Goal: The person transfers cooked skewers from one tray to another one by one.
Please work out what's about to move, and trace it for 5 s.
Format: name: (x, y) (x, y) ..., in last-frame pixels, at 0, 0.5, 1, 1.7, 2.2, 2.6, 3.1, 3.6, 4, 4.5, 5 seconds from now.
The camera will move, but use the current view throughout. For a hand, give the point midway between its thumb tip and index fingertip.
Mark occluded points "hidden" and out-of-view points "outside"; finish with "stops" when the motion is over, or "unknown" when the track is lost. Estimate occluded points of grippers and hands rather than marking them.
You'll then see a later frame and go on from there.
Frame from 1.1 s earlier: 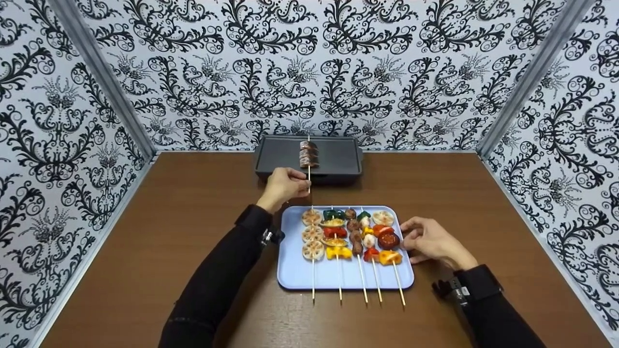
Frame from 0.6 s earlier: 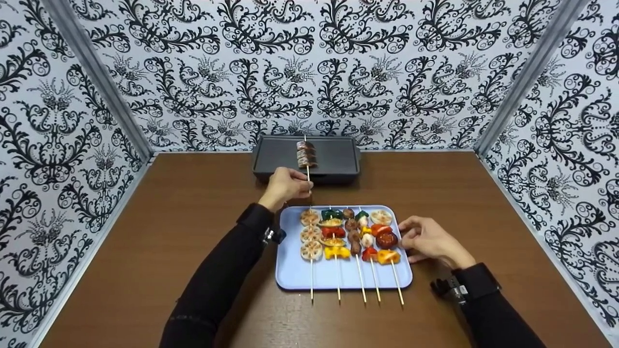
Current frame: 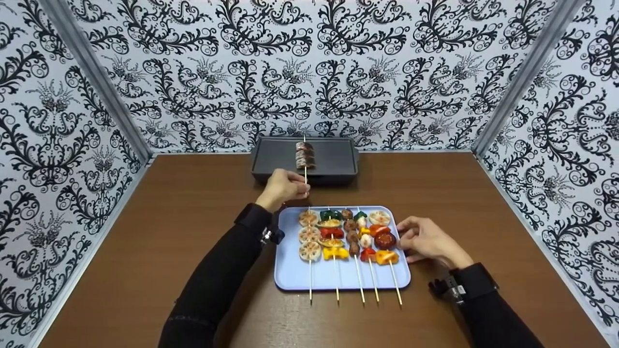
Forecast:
grilled meat skewer: (305, 159) (305, 159) (305, 159) (306, 168) (303, 176) (299, 182) (295, 191) (296, 209) (292, 220) (290, 233) (289, 234)
left hand: (311, 188) (310, 189) (309, 191) (308, 204) (305, 213) (300, 219) (294, 232) (294, 253) (292, 266) (289, 278) (288, 279)

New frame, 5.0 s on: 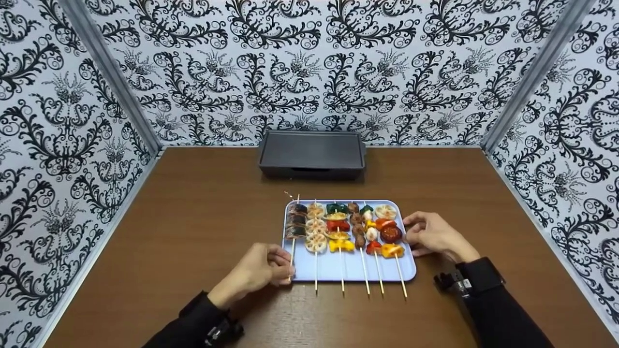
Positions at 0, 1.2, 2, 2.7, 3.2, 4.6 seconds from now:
left hand: (294, 270) (293, 274) (294, 274) (294, 266) (290, 252) (258, 213)

